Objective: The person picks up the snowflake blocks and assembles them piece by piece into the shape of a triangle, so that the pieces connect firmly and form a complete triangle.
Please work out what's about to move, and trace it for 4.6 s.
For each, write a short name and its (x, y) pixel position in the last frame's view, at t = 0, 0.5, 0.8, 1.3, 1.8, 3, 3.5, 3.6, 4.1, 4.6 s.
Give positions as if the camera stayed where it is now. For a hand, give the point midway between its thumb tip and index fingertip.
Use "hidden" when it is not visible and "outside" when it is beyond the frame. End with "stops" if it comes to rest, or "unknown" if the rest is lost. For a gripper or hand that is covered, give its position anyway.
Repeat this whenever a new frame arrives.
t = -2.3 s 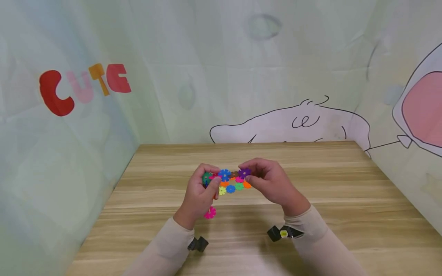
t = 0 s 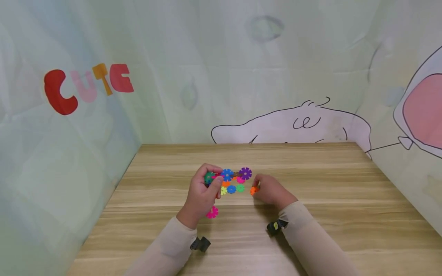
orange snowflake block: (254, 190) (251, 182) (255, 168) (254, 167) (255, 171) (256, 170) (255, 169) (254, 169) (253, 169) hidden
right hand: (246, 191) (242, 181) (245, 168) (246, 167) (245, 170) (244, 170) (244, 169) (244, 169) (243, 167) (229, 177)

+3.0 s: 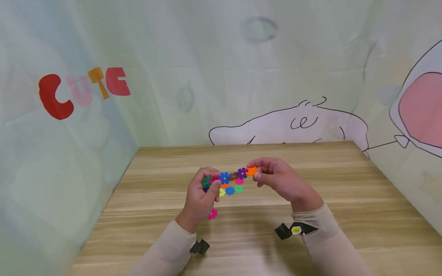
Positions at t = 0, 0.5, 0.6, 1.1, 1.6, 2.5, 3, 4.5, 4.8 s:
multicolored snowflake block assembly: (215, 180) (215, 180) (214, 180) (213, 177) (217, 178) (222, 180) (216, 187) (211, 191) (211, 191)
purple snowflake block: (242, 173) (242, 173) (241, 173) (240, 171) (243, 175) (242, 181) (241, 185) (238, 190) (237, 190)
orange snowflake block: (253, 171) (251, 170) (250, 170) (249, 171) hidden hidden (250, 187) (248, 191) (248, 191)
yellow snowflake block: (222, 192) (222, 192) (222, 192) (222, 192) (222, 192) (222, 192) (222, 192) (224, 198) (242, 200)
left hand: (212, 178) (211, 176) (211, 176) (210, 174) (212, 173) (202, 168) (198, 165) (186, 159) (186, 159)
right hand: (241, 171) (241, 170) (241, 170) (241, 169) (226, 178) (231, 175) (225, 179) (222, 192) (234, 197)

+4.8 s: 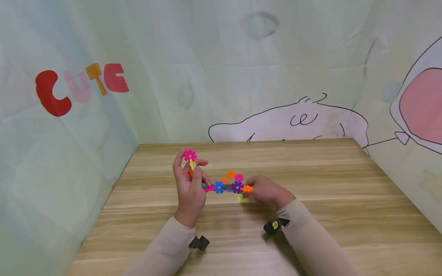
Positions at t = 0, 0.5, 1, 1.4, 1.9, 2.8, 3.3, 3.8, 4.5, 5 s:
multicolored snowflake block assembly: (211, 189) (212, 189) (214, 193) (220, 200) (224, 204) (223, 202) (221, 203) (221, 204) stops
purple snowflake block: (237, 187) (238, 189) (239, 195) (244, 205) (248, 209) (247, 207) (248, 207) (248, 206) (249, 207) (247, 200)
orange snowflake block: (248, 189) (248, 191) (249, 198) (253, 208) (256, 214) (255, 212) (256, 211) (257, 210) (259, 208) (254, 202)
yellow snowflake block: (242, 197) (246, 198) (244, 169) (233, 169) (232, 172) (229, 170) (222, 168) (220, 169) (218, 172) (220, 175)
light green snowflake block: (238, 186) (238, 186) (238, 186) (238, 186) (238, 186) (238, 186) (238, 186) (243, 194) (240, 176) (231, 173)
left hand: (185, 157) (187, 157) (194, 160) (207, 167) (214, 172) (212, 170) (204, 170) (203, 170) (201, 172) (206, 172)
right hand: (233, 194) (239, 198) (234, 170) (224, 170) (222, 171) (226, 168) (230, 186) (236, 195) (232, 176) (223, 172)

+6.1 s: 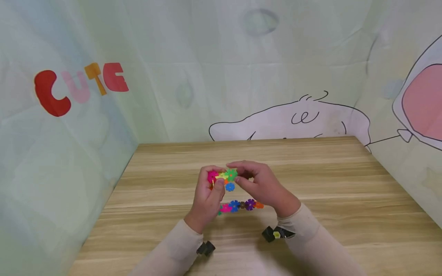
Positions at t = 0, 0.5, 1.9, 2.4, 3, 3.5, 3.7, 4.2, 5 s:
blue snowflake block: (230, 186) (230, 186) (245, 177) (241, 175) (241, 177) (239, 173) stops
right hand: (224, 171) (227, 185) (237, 179) (234, 174) (232, 178) (231, 172) (234, 170) (233, 169) (230, 171)

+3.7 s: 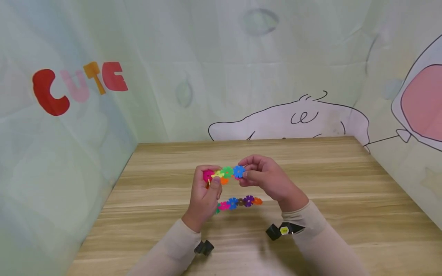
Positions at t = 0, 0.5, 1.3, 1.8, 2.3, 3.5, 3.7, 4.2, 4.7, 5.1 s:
pink snowflake block: (238, 177) (238, 177) hidden hidden hidden (245, 181) (247, 184) (249, 183) (246, 163) (244, 167)
right hand: (233, 170) (233, 169) (229, 170) (230, 173) (228, 172) (237, 182) (238, 188) (241, 182) (240, 163) (236, 166)

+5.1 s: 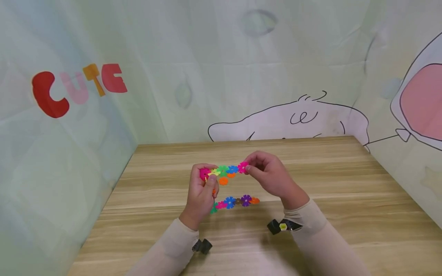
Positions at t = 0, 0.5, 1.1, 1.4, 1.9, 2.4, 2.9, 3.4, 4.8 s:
orange snowflake block: (223, 181) (223, 181) (223, 181) (223, 181) (223, 181) (231, 184) (241, 174) (249, 162) (247, 165)
right hand: (236, 167) (234, 168) (238, 159) (232, 174) (216, 180) (225, 186) (233, 174) (241, 162) (240, 160)

